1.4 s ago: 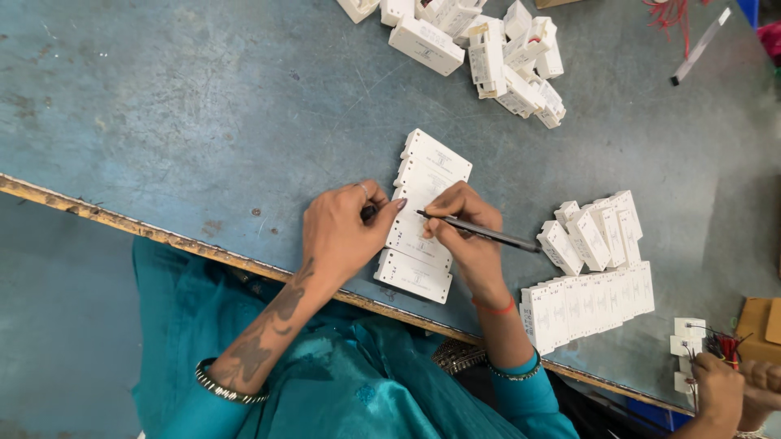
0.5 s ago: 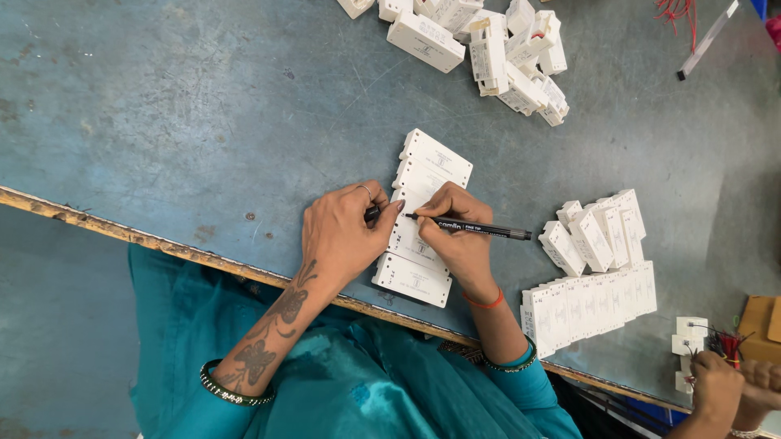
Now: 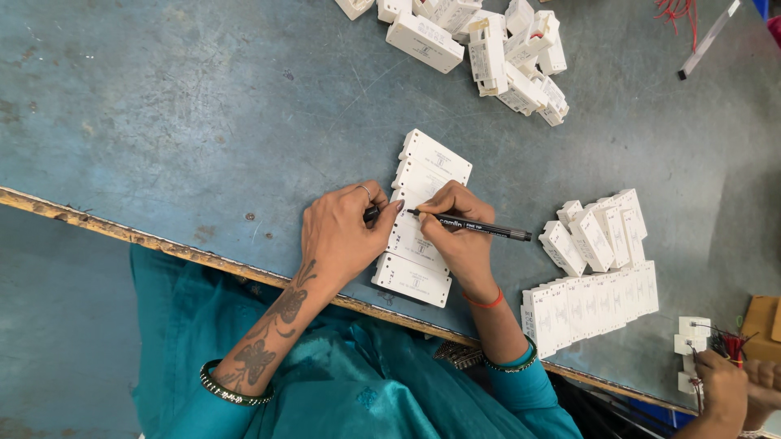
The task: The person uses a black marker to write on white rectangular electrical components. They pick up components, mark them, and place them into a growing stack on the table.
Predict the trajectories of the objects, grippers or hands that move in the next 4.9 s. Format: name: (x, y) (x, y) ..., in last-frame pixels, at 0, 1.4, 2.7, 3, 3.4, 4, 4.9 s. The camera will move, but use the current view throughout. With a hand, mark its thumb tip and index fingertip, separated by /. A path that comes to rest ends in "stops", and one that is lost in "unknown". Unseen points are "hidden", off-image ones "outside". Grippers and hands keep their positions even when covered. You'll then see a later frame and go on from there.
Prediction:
black marker pen: (472, 226) (479, 186) (474, 184) (472, 183) (471, 182) (471, 181) (476, 176)
black marker cap: (371, 213) (370, 177) stops
left hand: (399, 204)/(380, 214) (398, 168)/(378, 180) stops
right hand: (426, 218)/(425, 217) (429, 177)/(432, 177) (428, 177)/(427, 178) (427, 176)/(427, 177) (427, 176)/(426, 176) (426, 170)/(425, 171) (433, 165)/(432, 167)

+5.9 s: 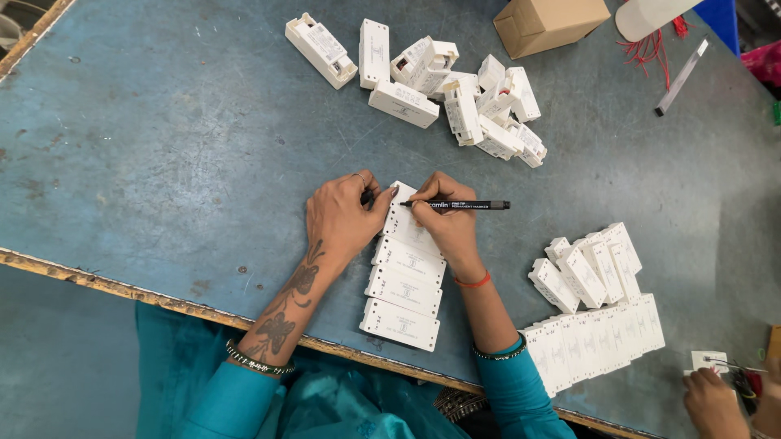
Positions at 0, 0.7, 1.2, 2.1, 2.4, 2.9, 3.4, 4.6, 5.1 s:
black marker pen: (456, 205) (458, 205) (454, 203) (458, 202) (483, 205) (440, 231) (477, 269) (549, 338) (542, 327)
black marker cap: (367, 196) (365, 197) (364, 196) (365, 195) (354, 199) hidden hidden (364, 370) (373, 365)
row of five white components: (408, 266) (408, 266) (408, 266) (408, 266) (408, 266) (416, 274) (410, 295) (445, 288) (447, 283)
left hand: (395, 190)/(373, 201) (393, 190)/(370, 202) (392, 190)/(370, 201) (392, 190)/(371, 202) (381, 184)/(368, 201) (379, 363)/(384, 354) (332, 335)/(340, 333) (376, 347)/(389, 306) (392, 343)/(397, 293)
right hand: (416, 202)/(418, 206) (417, 199)/(416, 202) (415, 196)/(416, 199) (420, 194)/(420, 197) (449, 185)/(443, 183) (430, 212)/(416, 194) (484, 242)/(480, 238) (542, 294)/(525, 280) (542, 291)/(533, 272)

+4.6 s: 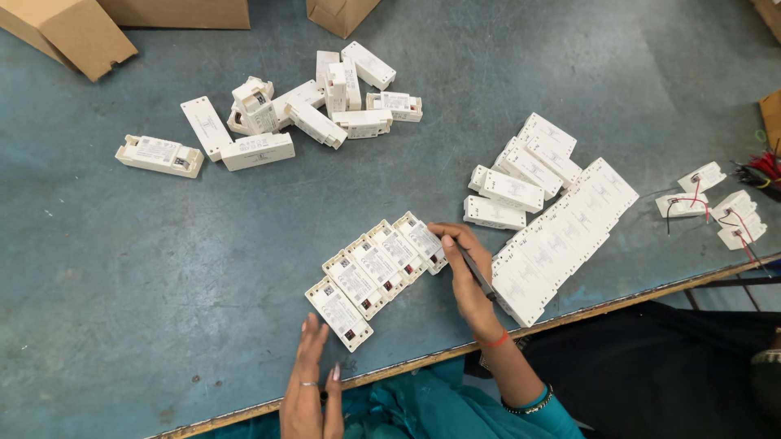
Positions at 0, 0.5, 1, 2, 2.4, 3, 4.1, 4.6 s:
black marker pen: (473, 270) (454, 267) (364, 411) (484, 340) (537, 349) (569, 285) (539, 313) (626, 321)
black marker cap: (323, 396) (326, 389) (313, 362) (292, 317) (293, 316) hidden hidden hidden
row of five white components: (376, 274) (370, 272) (391, 276) (380, 283) (376, 284) (371, 284) (425, 291) (540, 263)
long row of white components: (564, 241) (564, 241) (564, 241) (564, 241) (565, 231) (600, 187) (600, 208) (600, 208)
left hand: (329, 369)/(319, 328) (337, 359)/(319, 313) (431, 233)/(441, 221) (316, 300)/(319, 286) (319, 295)/(320, 285) (320, 302)/(316, 288) (378, 315)/(374, 293) (465, 301)/(470, 279)
right hand: (444, 237)/(430, 230) (434, 238)/(424, 222) (333, 365)/(330, 342) (475, 286)/(472, 266) (515, 301)/(535, 277) (565, 249)/(575, 230) (517, 269)/(519, 265) (612, 258)/(601, 262)

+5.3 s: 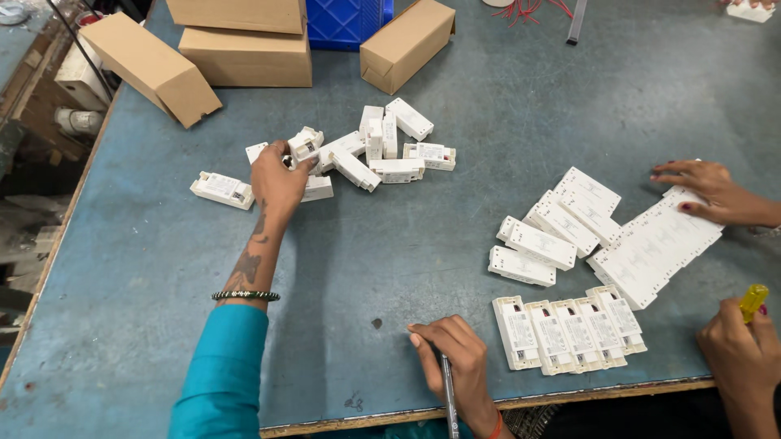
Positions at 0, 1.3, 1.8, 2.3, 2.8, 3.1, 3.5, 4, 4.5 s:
white rectangular component: (305, 145) (367, 322) stops
white rectangular component: (355, 169) (364, 178) (374, 210) (337, 214) (309, 401) (313, 385) (323, 366) (359, 363) (353, 364)
white rectangular component: (315, 188) (315, 188) (340, 240) (332, 232) (323, 223) stops
left hand: (312, 156)/(293, 144) (340, 193)/(358, 168) (374, 216)/(370, 196) (337, 209)/(315, 171) (326, 339)/(309, 338) (323, 327)/(299, 328) (317, 329)/(292, 305) (350, 358)/(321, 308) (296, 217)/(311, 196)

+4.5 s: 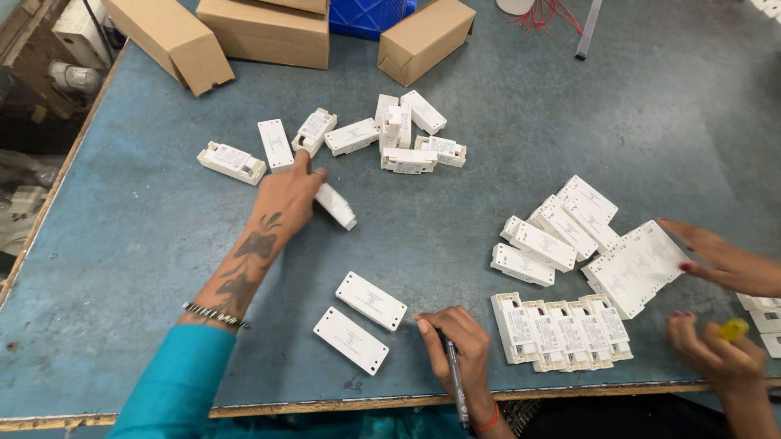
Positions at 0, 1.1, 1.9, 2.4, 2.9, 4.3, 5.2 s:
white rectangular component: (334, 205) hidden (400, 286) stops
white rectangular component: (409, 160) (409, 160) (409, 160) (430, 176) (435, 211) (401, 271) (401, 271)
white rectangular component: (390, 128) (390, 128) (390, 128) (390, 128) (390, 128) (393, 148) (406, 241)
left hand: (303, 193)/(320, 173) (386, 240)/(387, 243) (381, 233)/(378, 218) (426, 194)/(423, 167) (432, 190)/(418, 181) (394, 140)/(391, 124) (374, 239)/(396, 225)

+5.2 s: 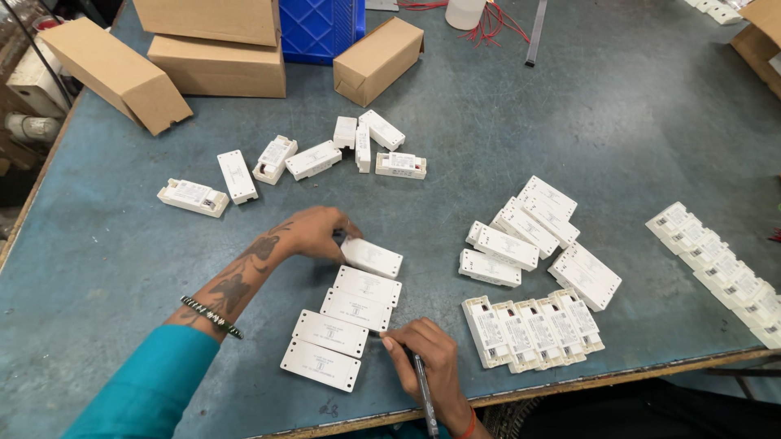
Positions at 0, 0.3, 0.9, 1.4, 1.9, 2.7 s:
white rectangular component: (400, 166) (400, 166) (426, 177) (386, 218) (391, 239) (378, 260)
left hand: (339, 259)/(361, 242) (364, 190)/(375, 185) (421, 182)/(437, 160) (367, 226)/(377, 198) (396, 243)/(392, 228) (237, 320)/(255, 303)
right hand: (387, 338)/(385, 337) (389, 337)/(389, 335) (394, 334)/(394, 330) (395, 336)/(393, 335) (393, 336)/(390, 335) (403, 321)/(394, 309)

